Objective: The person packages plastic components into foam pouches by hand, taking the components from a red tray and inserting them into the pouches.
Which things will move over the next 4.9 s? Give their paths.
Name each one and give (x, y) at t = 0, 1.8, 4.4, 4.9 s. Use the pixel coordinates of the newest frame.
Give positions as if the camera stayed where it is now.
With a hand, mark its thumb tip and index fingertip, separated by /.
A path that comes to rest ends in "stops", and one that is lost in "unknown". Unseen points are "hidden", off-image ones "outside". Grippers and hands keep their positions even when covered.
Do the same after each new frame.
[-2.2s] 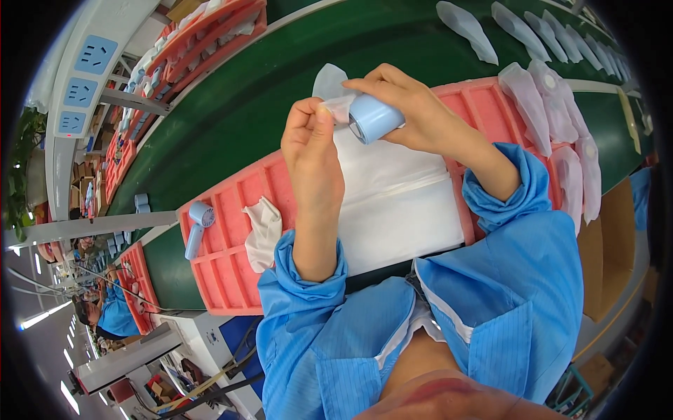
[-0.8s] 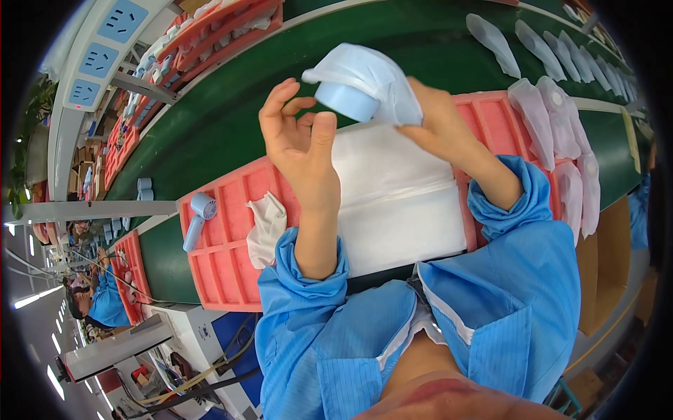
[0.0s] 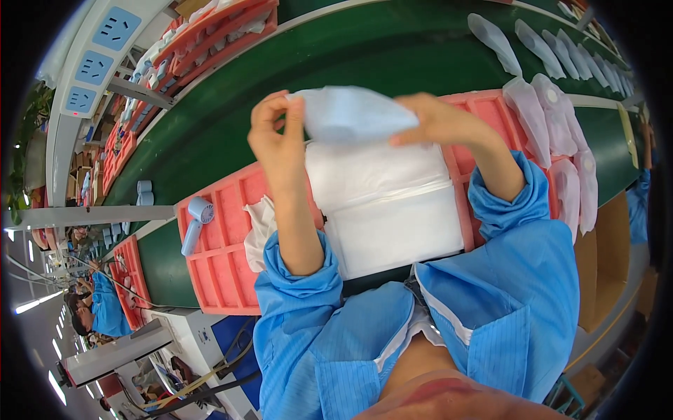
light blue handheld fan: (355, 115) (474, 40) stops
white foam pouch: (352, 114) (476, 39) stops
left hand: (296, 103)/(288, 101) (421, 153)/(413, 149) unknown
right hand: (394, 142)/(391, 128) (433, 86)/(422, 86) stops

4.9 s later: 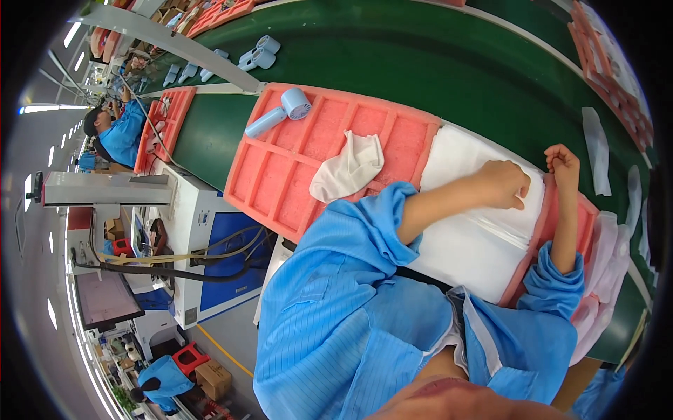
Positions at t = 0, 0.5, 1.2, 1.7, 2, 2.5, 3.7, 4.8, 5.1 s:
light blue handheld fan: (264, 46) (283, 54) (294, 58) (613, 202) (649, 215) hidden (627, 208) (563, 143) (543, 143)
white foam pouch: hidden hidden hidden hidden hidden (534, 202) (598, 158) (566, 138) (536, 134)
left hand: (521, 206)/(520, 197) (296, 38)/(271, 37) (310, 64)/(296, 46) (537, 166)/(538, 114) (519, 206)/(524, 181) (518, 180)/(516, 178) (539, 208)/(555, 205) (524, 141)/(522, 123) (508, 82)/(499, 78)
right hand: (554, 162)/(547, 152) (552, 163)/(545, 154) (551, 162)/(543, 150) (532, 159)/(557, 131) (566, 162)/(588, 139) (585, 189)/(611, 167) (549, 182)/(586, 146) (532, 164)/(547, 150) (523, 182)/(526, 164)

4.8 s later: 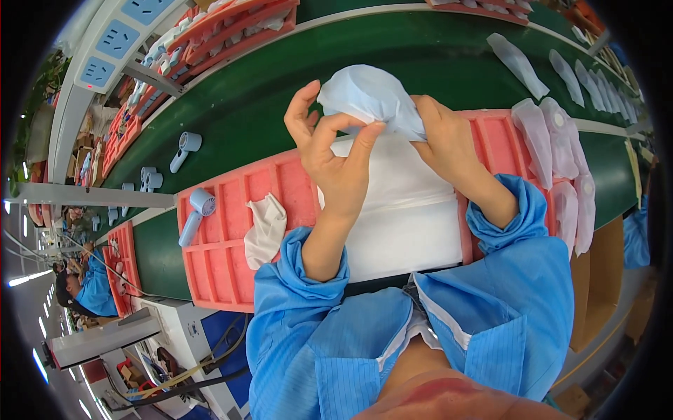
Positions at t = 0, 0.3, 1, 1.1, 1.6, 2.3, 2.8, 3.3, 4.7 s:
light blue handheld fan: (376, 103) (360, 120) (457, 60) (452, 58) (483, 68) stops
white foam pouch: (370, 99) (361, 114) (456, 57) (450, 55) (483, 68) stops
light blue handheld fan: (185, 149) (185, 149) (199, 141) (224, 127) (435, 86) (480, 115) (399, 137) (416, 107) (370, 91)
white foam pouch: hidden hidden hidden hidden hidden (388, 140) (334, 96) (400, 98) (380, 82)
left hand: (371, 120)/(356, 108) (327, 83)/(321, 83) (220, 131)/(193, 126) (245, 119)/(220, 106) (425, 133)/(393, 94) (393, 125)/(389, 128) (364, 137)/(353, 121) (419, 159)/(430, 128) (314, 82)/(307, 76)
right hand: (409, 126)/(412, 104) (408, 149)/(405, 129) (463, 78)/(472, 59) (453, 76)/(462, 50) (425, 109)/(424, 73) (494, 142)/(482, 91) (399, 139)/(385, 98) (411, 123)/(415, 68) (414, 118)/(410, 111)

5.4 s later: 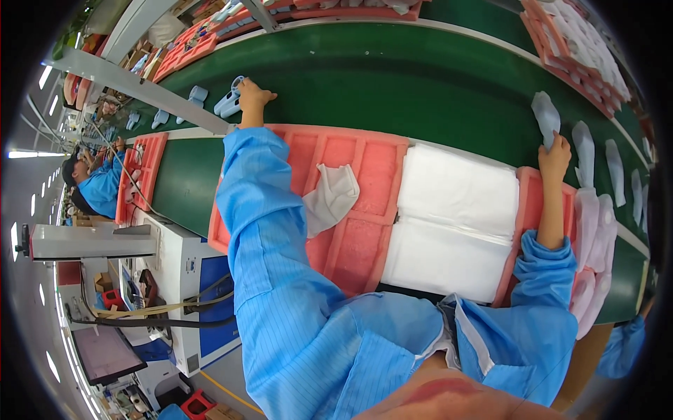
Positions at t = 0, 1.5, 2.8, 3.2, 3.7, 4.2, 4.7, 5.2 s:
light blue handheld fan: (547, 121) (611, 173) stops
white foam pouch: (546, 118) (631, 194) stops
light blue handheld fan: (240, 94) (578, 166) (555, 163) (533, 171) (517, 145) (510, 114) (539, 113) (580, 142)
white foam pouch: hidden (507, 202) (572, 169) (560, 172) (548, 154) (510, 112) (539, 110) (588, 145)
light blue handheld fan: (226, 106) (226, 106) (226, 106) (226, 106) (226, 106) (226, 106) (294, 87) (520, 149)
left hand: (274, 95)/(243, 79) (489, 197)/(485, 188) (511, 190)/(527, 160) (501, 184)/(508, 127) (501, 158)/(494, 141) (425, 71)/(405, 50) (319, 85)/(294, 68) (502, 164)/(485, 115)
right hand: (546, 146)/(556, 130) (542, 172)/(559, 140) (509, 169)/(538, 126) (492, 184)/(510, 134) (503, 165)/(516, 146) (511, 145)/(514, 126) (535, 134)/(544, 111) (494, 150)/(506, 118)

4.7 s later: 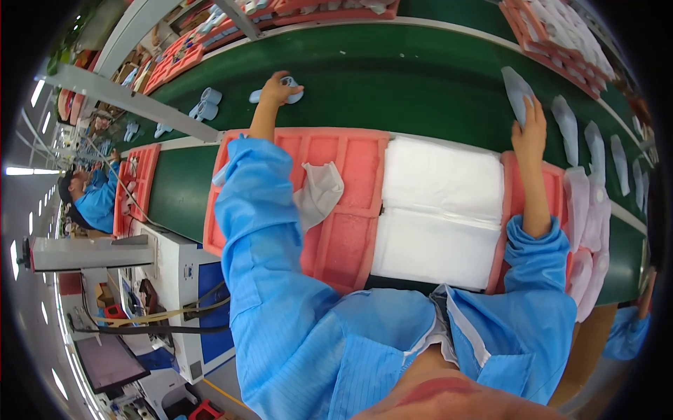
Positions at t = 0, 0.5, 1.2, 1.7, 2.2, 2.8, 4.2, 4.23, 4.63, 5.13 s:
light blue handheld fan: (519, 97) (559, 117) (559, 117) (559, 117) (559, 117) (559, 117) (559, 117) (559, 117) (559, 117) hidden
white foam pouch: (518, 93) (560, 117) stops
light blue handheld fan: (278, 92) (496, 130) (541, 126) (559, 156) (532, 139) (513, 150) (495, 120) (499, 118) (498, 92) (525, 89)
white foam pouch: hidden hidden (482, 174) (486, 150) (478, 99) (490, 118) (497, 116) (501, 115) (497, 89) (525, 86)
light blue handheld fan: hidden hidden hidden (279, 80) (279, 80) (279, 80) (279, 80) (279, 80) (279, 80) (226, 99)
left hand: (303, 89)/(277, 74) (486, 150)/(466, 103) (473, 162)/(467, 162) (469, 134)/(463, 137) (453, 117)/(448, 101) (484, 161)/(488, 150) (472, 136)/(466, 123) (471, 134)/(465, 123) (413, 74)/(397, 53) (247, 100)/(216, 102)
right hand: (518, 119)/(525, 95) (477, 138)/(487, 105) (527, 145)/(532, 108) (555, 182)/(563, 134) (507, 167)/(523, 128) (473, 161)/(487, 119) (479, 150)/(494, 136) (479, 151)/(494, 136) (500, 119)/(503, 108) (524, 103)/(535, 84)

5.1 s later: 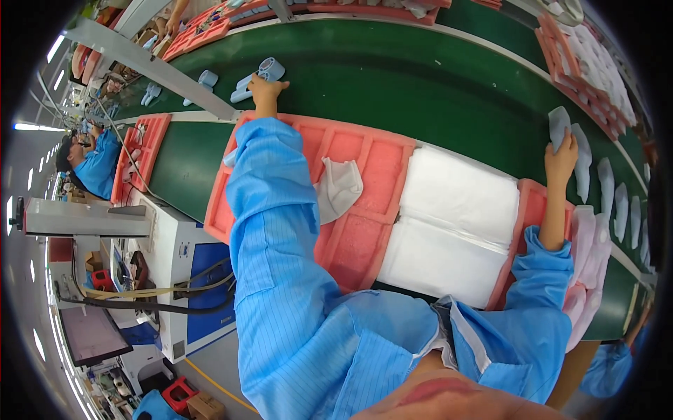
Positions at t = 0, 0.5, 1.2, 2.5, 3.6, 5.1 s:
light blue handheld fan: (558, 129) (590, 165) stops
white foam pouch: (558, 126) (591, 154) stops
light blue handheld fan: (263, 75) (509, 135) (581, 172) (544, 168) (499, 156) (567, 150)
white foam pouch: hidden hidden (473, 198) (519, 157) (492, 152) (567, 150)
light blue handheld fan: (244, 92) (244, 92) (244, 92) (244, 92) (244, 92) (488, 137)
left hand: (284, 79)/(251, 75) (491, 149)/(478, 88) (499, 204)/(492, 197) (516, 189)/(532, 156) (487, 107)/(477, 102) (495, 209)/(492, 204)
right hand: (554, 142)/(568, 127) (489, 159)/(509, 119) (566, 187)/(580, 158) (512, 174)/(541, 132) (499, 187)/(503, 166) (512, 162)/(519, 135)

